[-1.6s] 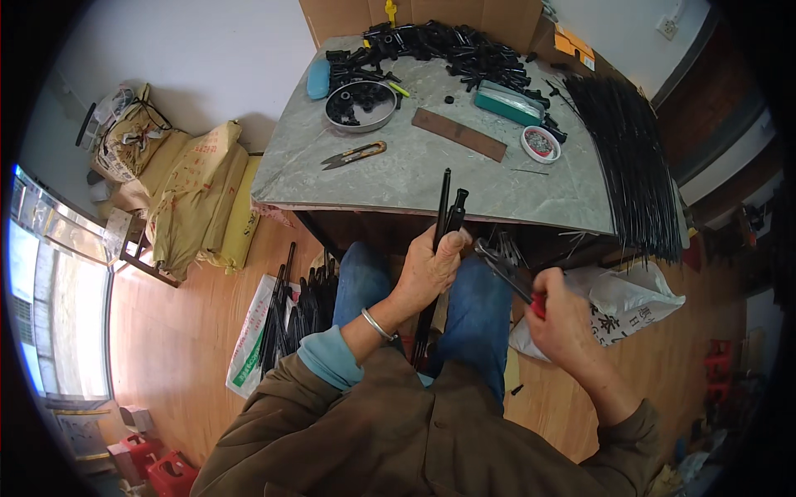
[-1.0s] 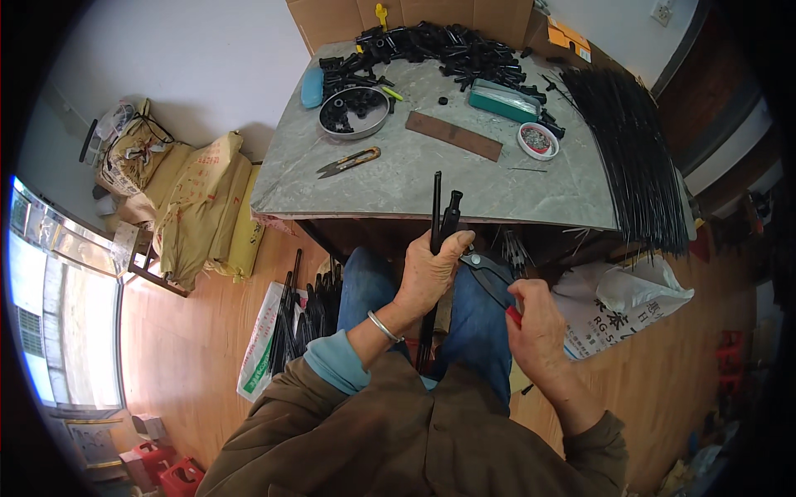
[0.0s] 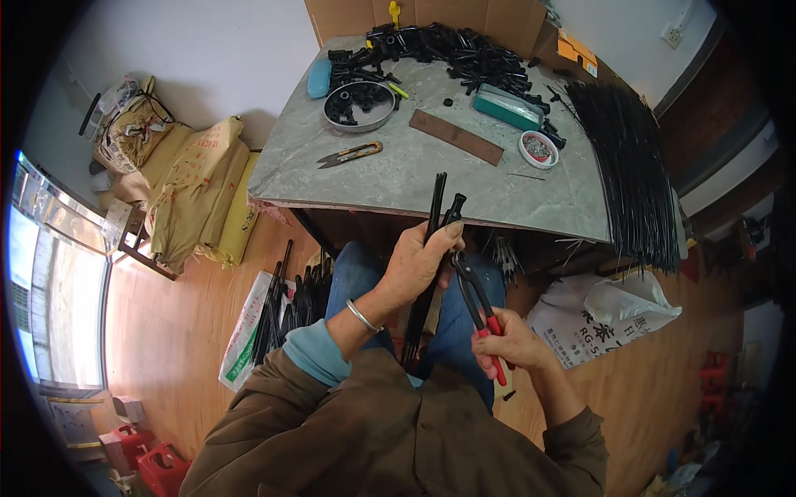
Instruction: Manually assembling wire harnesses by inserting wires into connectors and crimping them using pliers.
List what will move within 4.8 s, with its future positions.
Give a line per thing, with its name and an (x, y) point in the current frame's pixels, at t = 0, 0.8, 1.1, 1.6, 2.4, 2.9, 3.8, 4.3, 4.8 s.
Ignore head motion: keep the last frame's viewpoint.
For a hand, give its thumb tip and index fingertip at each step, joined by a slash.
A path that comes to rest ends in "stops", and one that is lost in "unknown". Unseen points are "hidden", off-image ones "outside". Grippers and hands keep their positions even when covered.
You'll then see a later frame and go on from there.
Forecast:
red-handled pliers: (481, 313) (480, 300) (482, 325) (483, 325) (488, 315) (491, 304) (484, 301) (538, 144) (538, 132)
bundle of black rods with plastic connector: (427, 273) (423, 274) (427, 278) (431, 278) (430, 276) (428, 278) (434, 271) (429, 256) (429, 250)
left hand: (459, 223)/(459, 247) (434, 218)/(451, 250) (447, 230)/(456, 255) (448, 237)/(459, 260) (448, 238)/(457, 256) (454, 234)/(459, 254) (451, 212)/(468, 250) (441, 198)/(458, 223) (441, 199)/(458, 230)
right hand: (474, 348)/(476, 334) (484, 319)/(498, 290) (487, 351)/(486, 350) (485, 348)/(482, 351) (499, 327)/(496, 322) (495, 331)/(495, 312) (474, 314)/(474, 334) (543, 155)/(544, 146) (542, 143)/(549, 143)

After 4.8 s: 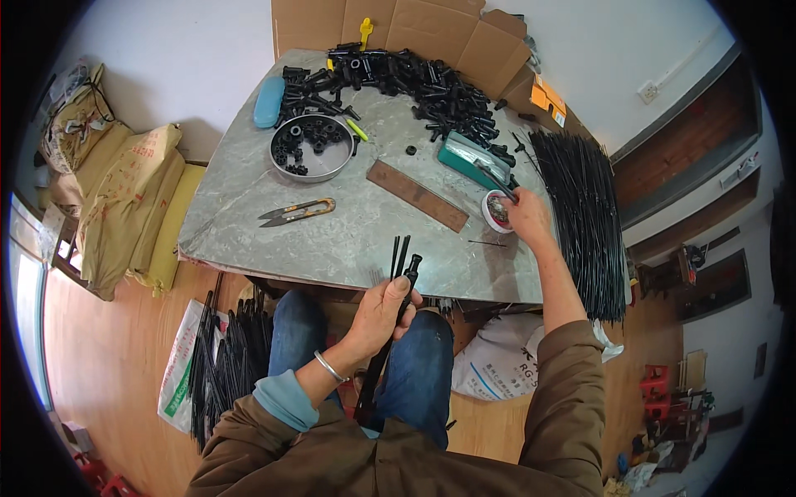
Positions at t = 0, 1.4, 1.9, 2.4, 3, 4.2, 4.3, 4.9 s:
red-handled pliers: (504, 189) (418, 305) (420, 331) (423, 332) (426, 332) (453, 393) (454, 392) (437, 410)
bundle of black rods with plastic connector: (387, 328) (369, 369) (360, 363) (363, 363) (363, 365) (364, 363) (394, 380) (383, 366)
left hand: (404, 276)/(417, 304) (381, 322)/(397, 327) (370, 309)/(396, 305) (372, 309)/(403, 307) (375, 310)/(402, 308) (389, 307)/(406, 337) (431, 333)/(434, 359) (401, 308)/(421, 345)
right hand: (506, 202)/(513, 201) (407, 303)/(406, 302) (395, 327)/(387, 327) (398, 327)/(390, 330) (399, 327)/(392, 329) (440, 398)/(435, 391) (440, 393)/(436, 389) (426, 411)/(417, 407)

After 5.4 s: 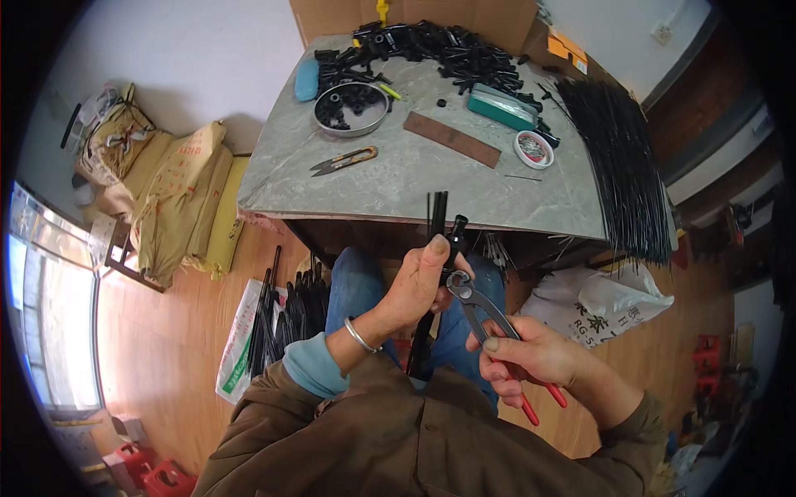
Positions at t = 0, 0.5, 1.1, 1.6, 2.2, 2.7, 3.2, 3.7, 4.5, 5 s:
red-handled pliers: (498, 338) (502, 315) (490, 288) (495, 198) stops
bundle of black rods with plastic connector: (429, 294) (424, 286) (428, 283) (332, 197) (521, 283) (417, 305) (415, 304) (413, 279) (416, 268) (420, 285)
left hand: (440, 234)/(467, 279) (428, 219)/(456, 263) (440, 215)/(460, 250) (311, 134)/(328, 163) (480, 296)/(484, 279) (436, 258)/(443, 253) (445, 262)/(431, 275) (412, 186)/(415, 183) (423, 195)/(436, 197) (423, 202)/(434, 206)
right hand: (490, 337)/(473, 346) (490, 327)/(483, 321) (485, 305)/(495, 293) (481, 213)/(501, 195) (524, 267)/(515, 274) (425, 272)/(432, 270) (435, 277)/(441, 281) (430, 249)/(427, 245) (421, 237)/(419, 245) (427, 247)/(425, 255)

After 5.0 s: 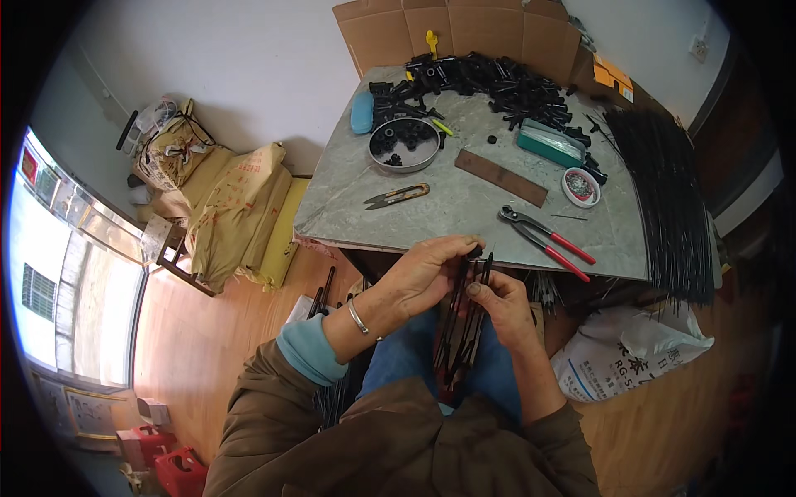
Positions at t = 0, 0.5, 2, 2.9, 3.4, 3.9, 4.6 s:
bundle of black rods with plastic connector: (460, 319) (464, 320) (476, 338) (469, 332) (476, 332) (473, 335) (465, 336)
left hand: (468, 241)/(479, 244) (473, 238)/(473, 242) (475, 280)/(486, 265) (483, 269)/(479, 253) (483, 282)/(486, 262) (488, 286)/(485, 269) (482, 281)/(478, 288)
right hand: (469, 284)/(468, 291) (471, 281)/(470, 288) (474, 301)/(471, 315) (464, 289)/(470, 299) (480, 291)/(486, 298) (480, 298)/(481, 300) (470, 303)/(477, 309)

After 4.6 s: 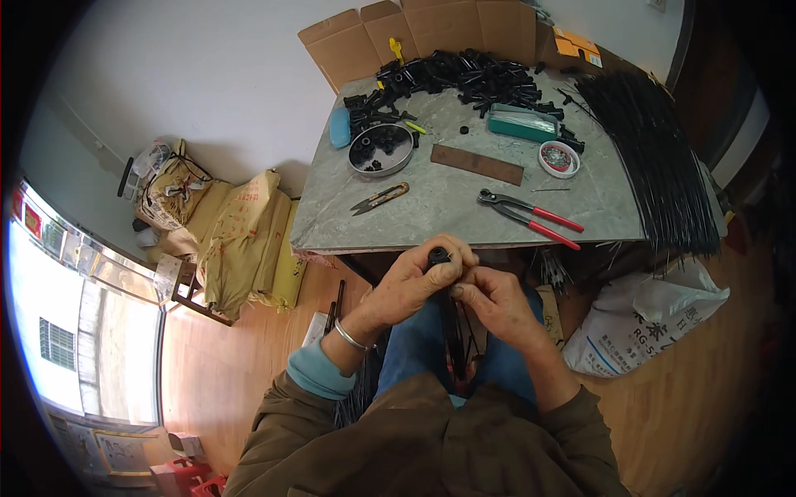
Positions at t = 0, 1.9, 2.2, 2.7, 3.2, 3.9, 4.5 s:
red-handled pliers: (529, 215) (505, 273) (493, 302) (497, 291) (501, 300) (489, 328) (554, 182)
bundle of black rods with plastic connector: (453, 318) (430, 299) (425, 305) (424, 313) (427, 316) (431, 321) (431, 310)
left hand: (454, 261)/(456, 270) (426, 230)/(461, 256) (424, 239)/(458, 266) (421, 241)/(458, 274) (428, 247)/(463, 276) (434, 251)/(469, 295) (420, 244)/(457, 276)
right hand: (456, 287)/(464, 293) (526, 289)/(524, 276) (505, 326)/(500, 311) (504, 311)/(505, 303) (505, 321)/(498, 303) (485, 333)/(483, 354) (551, 189)/(554, 181)

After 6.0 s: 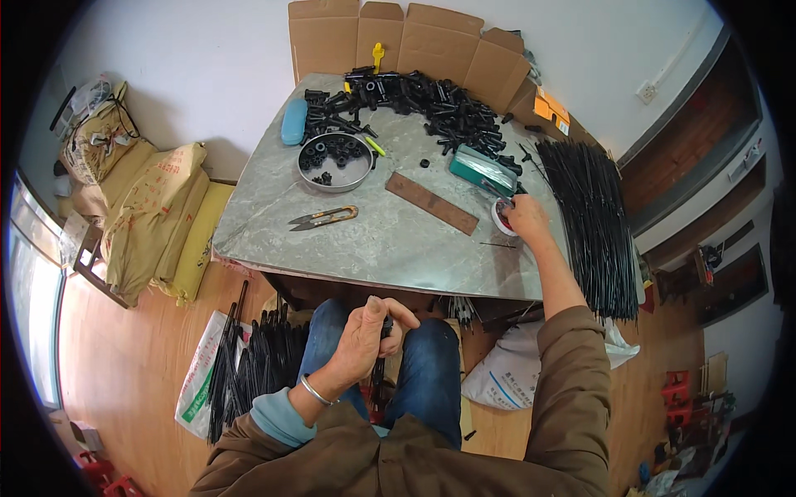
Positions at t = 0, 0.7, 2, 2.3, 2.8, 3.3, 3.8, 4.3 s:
red-handled pliers: (509, 200) (532, 217) (414, 307) (409, 350) (433, 382) (441, 370) (421, 334) (454, 258)
bundle of black rods with plastic connector: (379, 354) (386, 370) (374, 366) (352, 367) (359, 377) (364, 375) (365, 359) (206, 365)
left hand: (375, 295)/(413, 328) (399, 325)/(431, 331) (375, 311)/(392, 293) (334, 281)/(374, 301) (367, 302)/(397, 336) (373, 299)/(398, 337) (363, 291)/(384, 299) (160, 270)/(153, 258)
right hand: (508, 208)/(515, 209) (516, 206)/(515, 216) (391, 303)/(385, 308) (394, 346)/(382, 328) (413, 389)/(398, 388) (427, 380)/(427, 377) (413, 344)/(421, 333) (442, 263)/(457, 251)

